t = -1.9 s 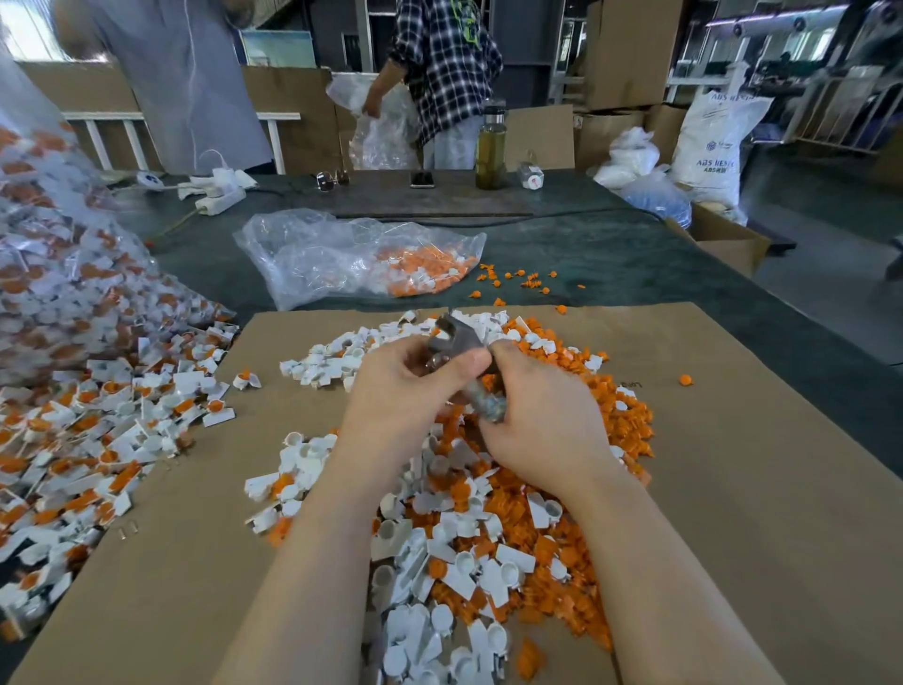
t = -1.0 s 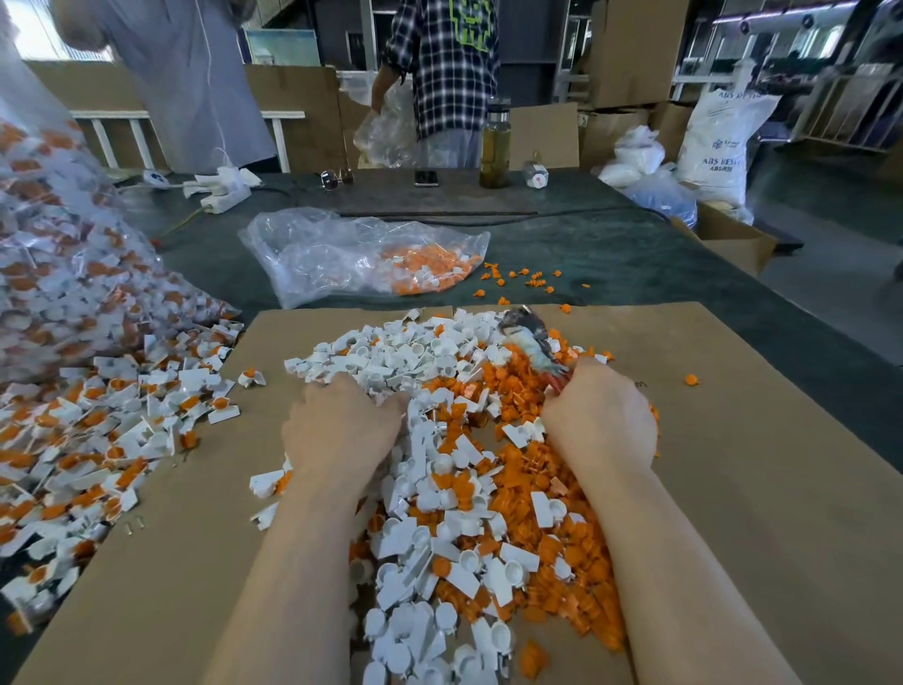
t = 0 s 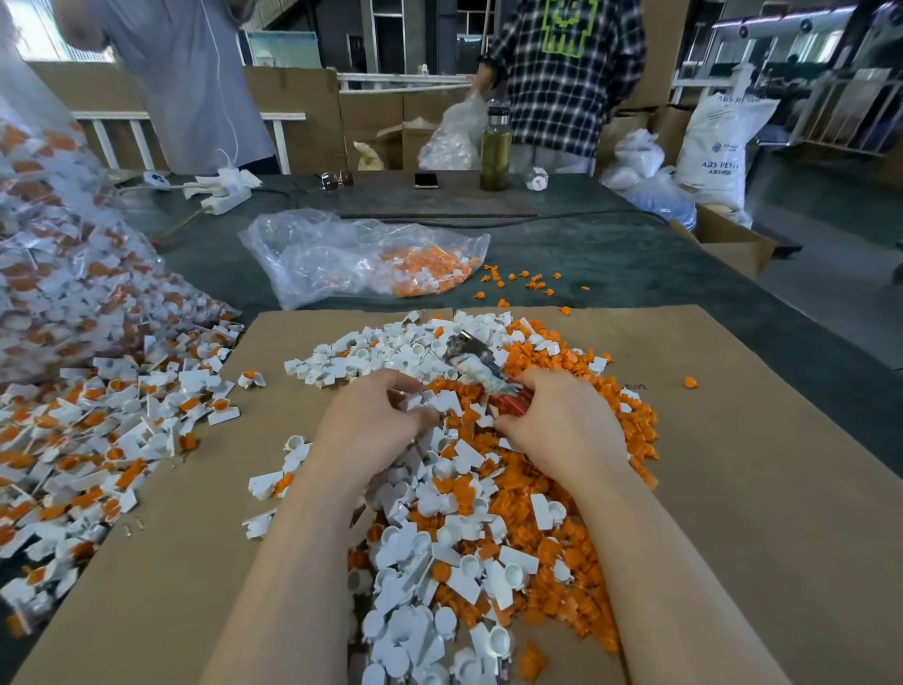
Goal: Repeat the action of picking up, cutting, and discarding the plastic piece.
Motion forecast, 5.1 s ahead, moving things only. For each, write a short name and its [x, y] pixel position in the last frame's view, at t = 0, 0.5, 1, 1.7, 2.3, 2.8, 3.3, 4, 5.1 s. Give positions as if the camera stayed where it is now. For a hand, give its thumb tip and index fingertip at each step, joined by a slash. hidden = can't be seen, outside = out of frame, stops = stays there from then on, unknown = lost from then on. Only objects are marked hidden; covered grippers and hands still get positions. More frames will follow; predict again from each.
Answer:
metal pliers with taped red handles: [483, 371] [491, 353] [511, 314] [515, 304] [512, 300] [511, 299] [506, 300] [507, 315] [502, 314]
small white plastic piece: hidden [429, 403] [420, 382] [456, 352] [455, 348] [473, 352] [473, 354] [435, 336] [447, 340]
small orange plastic cap: hidden hidden [501, 362] [476, 358] [474, 354] [487, 349] [485, 353] [451, 336] [461, 342]
left hand: [437, 403]/[425, 382] [452, 412]/[452, 385] [448, 355]/[445, 371] [463, 362]/[470, 352] [462, 356]/[446, 347] [486, 355]/[477, 345] [486, 355]/[482, 344] [446, 340]/[441, 335] [453, 343]/[449, 342]
right hand: [492, 403]/[505, 386] [500, 390]/[508, 373] [498, 360]/[513, 338] [484, 358]/[478, 343] [481, 350]/[490, 344] [488, 348]/[498, 342] [485, 350]/[494, 340] [490, 382]/[483, 369] [478, 358]/[475, 361]

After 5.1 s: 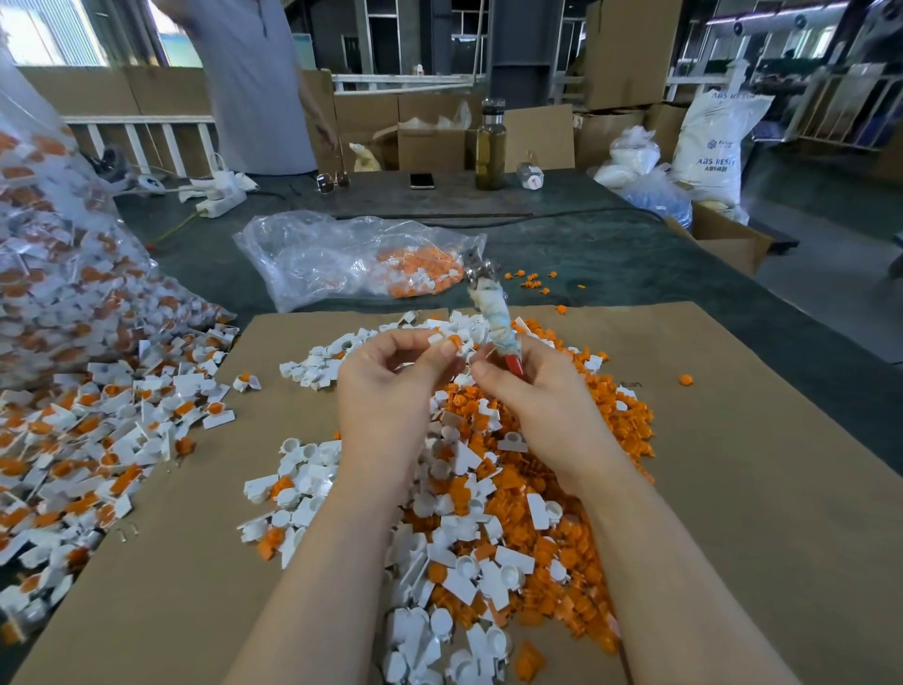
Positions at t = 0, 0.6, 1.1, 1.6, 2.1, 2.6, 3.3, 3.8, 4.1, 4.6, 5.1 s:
metal pliers with taped red handles: [495, 314] [467, 364] [500, 303] [498, 303] [464, 364] [450, 365] [503, 341] [468, 369] [459, 378] [492, 342] [496, 321]
small white plastic piece: [440, 340] [400, 326] [458, 349] [459, 348] [398, 328] [389, 329] [237, 379] hidden hidden hidden hidden
small orange plastic cap: [454, 342] [413, 325] [472, 351] [472, 351] [411, 326] [401, 329] [228, 379] hidden hidden hidden hidden
left hand: [446, 343]/[443, 342] [410, 334]/[407, 330] [466, 348]/[457, 350] [466, 347]/[458, 347] [409, 333]/[406, 332] [400, 332]/[399, 328] [241, 387]/[248, 377] [376, 353]/[367, 344] [464, 417]/[453, 408] [447, 377]/[442, 389] [459, 371]/[457, 374]
right hand: [471, 357]/[469, 360] [460, 422]/[459, 405] [479, 346]/[484, 359] [476, 345]/[478, 363] [451, 418]/[456, 398] [465, 415]/[456, 422] [510, 375]/[512, 393] [472, 404]/[486, 403] [469, 408]/[477, 398] [485, 377]/[499, 378] [483, 365]/[488, 366]

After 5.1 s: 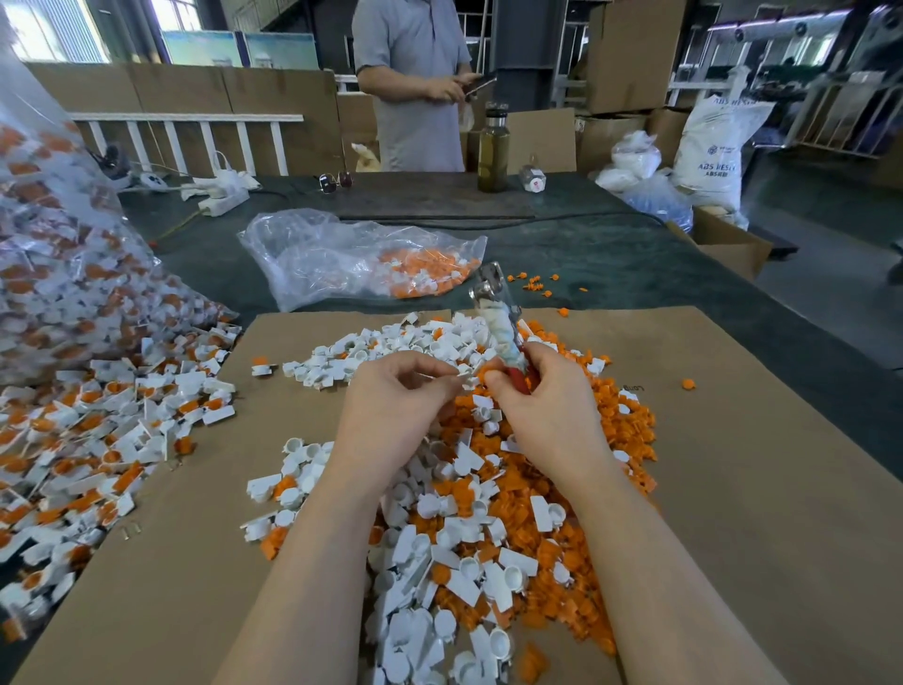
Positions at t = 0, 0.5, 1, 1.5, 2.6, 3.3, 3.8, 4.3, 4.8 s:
metal pliers with taped red handles: [501, 323] [505, 313] [509, 314] [512, 312] [482, 368] [468, 370] [513, 337] [512, 351] [499, 371]
small white plastic piece: [430, 377] [443, 358] [467, 352] [473, 355] [416, 336] [410, 337] [263, 368] hidden hidden
small orange plastic cap: [483, 374] [474, 358] [481, 352] [487, 355] [431, 335] [424, 336] [251, 368] hidden hidden
left hand: [463, 373]/[461, 376] [458, 366]/[440, 349] [478, 366]/[466, 352] [486, 362]/[478, 349] [431, 344]/[423, 334] [422, 344]/[419, 336] [266, 374]/[273, 370] [283, 342]/[275, 333] [419, 389]/[411, 373]
right hand: [488, 367]/[492, 368] [479, 356]/[489, 355] [483, 352]/[497, 349] [484, 357]/[499, 351] [476, 430]/[469, 411] [491, 424]/[476, 433] [514, 383]/[509, 384] [523, 381]/[534, 391] [509, 400]/[527, 385]

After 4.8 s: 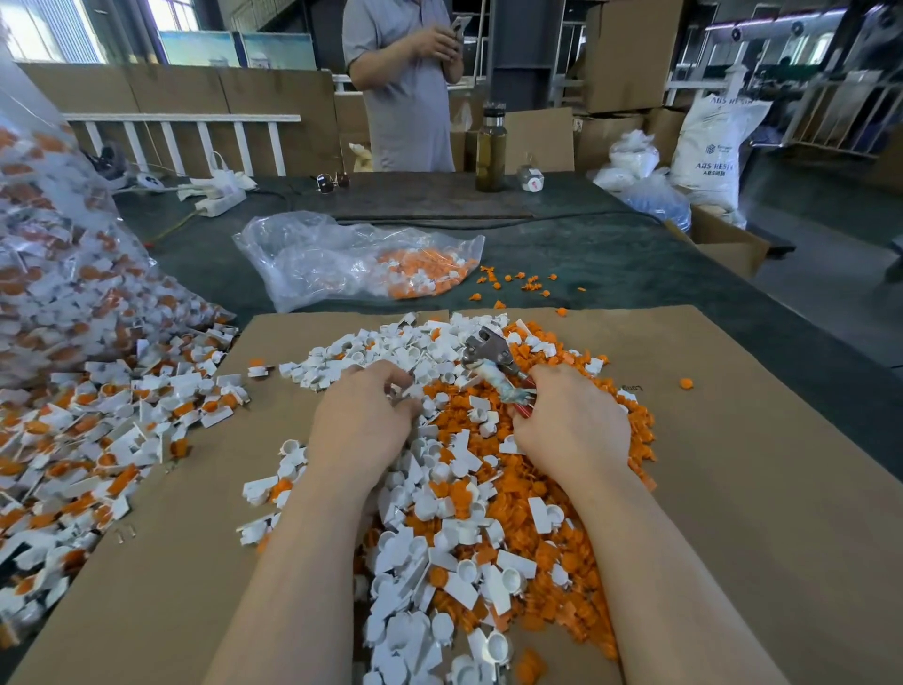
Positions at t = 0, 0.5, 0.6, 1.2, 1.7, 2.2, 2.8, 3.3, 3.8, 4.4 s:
metal pliers with taped red handles: [497, 371] [493, 367] [496, 358] [496, 340] [497, 324] [504, 319] [508, 314] [503, 315] [491, 321] [479, 366]
small white plastic piece: hidden hidden hidden [420, 401] [454, 368] [453, 356] [470, 356] [471, 359] [453, 351] [411, 331]
small orange plastic cap: hidden hidden hidden hidden [492, 371] [482, 370] [484, 358] [484, 357] [466, 353] [426, 331]
left hand: [416, 390]/[408, 374] [424, 389]/[420, 380] [425, 390]/[424, 381] [438, 398]/[432, 402] [482, 373]/[465, 362] [460, 365]/[456, 353] [476, 365]/[468, 362] [479, 364]/[475, 360] [461, 351]/[453, 357] [419, 339]/[418, 338]
right hand: [508, 401]/[525, 385] [501, 393]/[519, 386] [502, 386]/[521, 385] [482, 387]/[502, 382] [477, 376]/[494, 373] [484, 369]/[491, 350] [487, 357]/[499, 348] [486, 360]/[492, 351] [484, 372]/[479, 355] [477, 425]/[469, 381]

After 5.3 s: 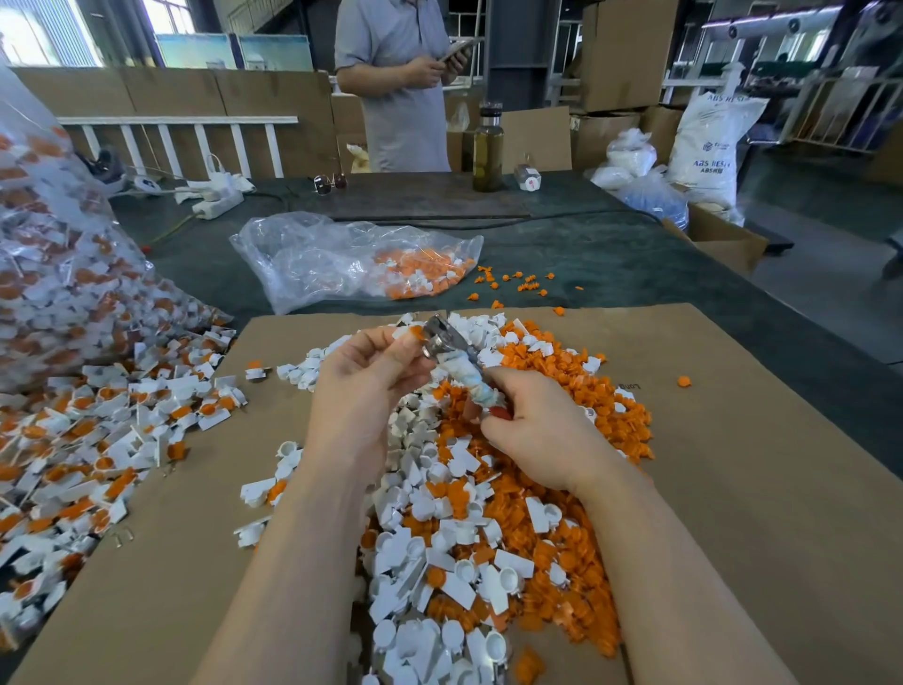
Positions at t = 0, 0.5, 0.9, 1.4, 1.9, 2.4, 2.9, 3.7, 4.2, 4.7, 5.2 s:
metal pliers with taped red handles: [463, 367] [522, 344] [505, 361] [487, 372] [491, 374] [513, 331] [520, 307] [517, 310] [498, 316] [498, 330] [479, 365]
small white plastic piece: hidden hidden hidden hidden hidden [455, 380] [465, 362] [469, 350] [467, 352] [438, 340] [424, 331]
small orange plastic cap: hidden hidden hidden hidden hidden hidden [484, 346] [483, 346] [479, 347] [452, 341] [437, 331]
left hand: [411, 340]/[413, 340] [223, 390]/[232, 385] [327, 343]/[321, 333] [480, 389]/[471, 377] [492, 404]/[491, 380] [466, 371]/[463, 383] [471, 361]/[466, 363] [479, 359]/[471, 362] [476, 358]/[465, 363] [448, 340]/[441, 351] [433, 337]/[431, 341]
right hand: [476, 415]/[464, 408] [527, 379]/[538, 394] [518, 388]/[528, 390] [498, 399]/[511, 385] [510, 402]/[521, 399] [508, 368]/[516, 375] [489, 345]/[495, 342] [485, 347]/[498, 342] [482, 360]/[490, 347] [487, 381]/[488, 359] [480, 417]/[473, 384]

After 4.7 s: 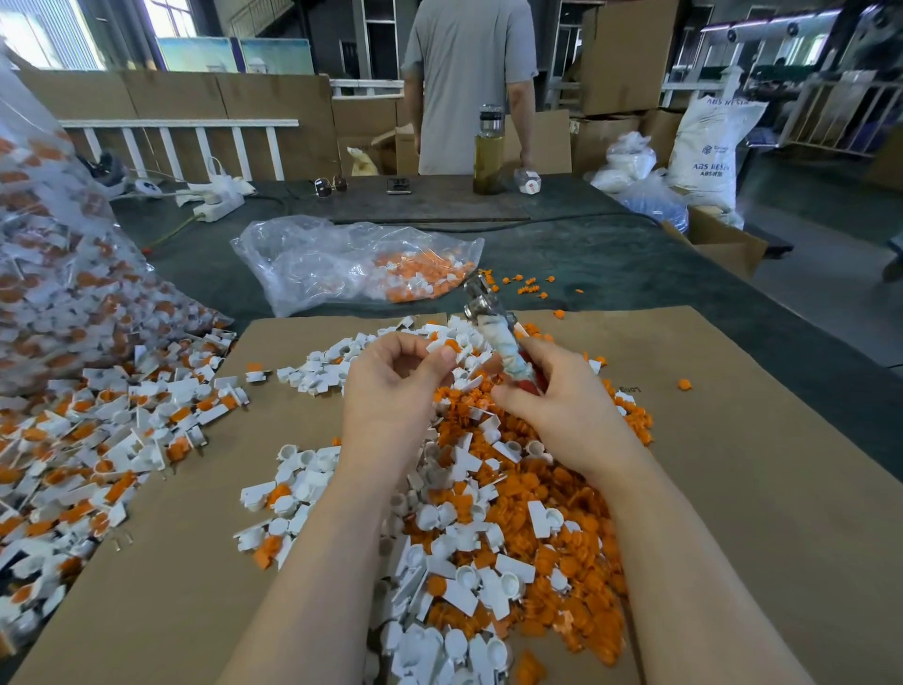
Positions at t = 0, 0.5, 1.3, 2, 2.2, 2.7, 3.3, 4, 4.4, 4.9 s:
metal pliers with taped red handles: [498, 333] [479, 368] [471, 366] [518, 360] [510, 366] [497, 385] [491, 384] [507, 350] [500, 342] [504, 332]
small white plastic piece: [437, 343] [424, 334] [407, 336] hidden hidden hidden hidden hidden hidden hidden
small orange plastic cap: [451, 345] [437, 334] [423, 333] hidden hidden hidden hidden hidden hidden hidden
small white plastic piece: hidden hidden hidden hidden hidden hidden hidden [409, 378] [413, 393] [439, 402]
left hand: [448, 343]/[441, 354] [433, 340]/[431, 345] [418, 342]/[419, 345] unknown
right hand: [487, 384]/[488, 362] [480, 420]/[473, 387] [480, 411]/[476, 409] [529, 394]/[541, 397] [520, 396]/[533, 397] [510, 412]/[522, 408] [504, 414]/[519, 401] [505, 380]/[518, 378] [498, 375]/[511, 376] [495, 367]/[505, 362]

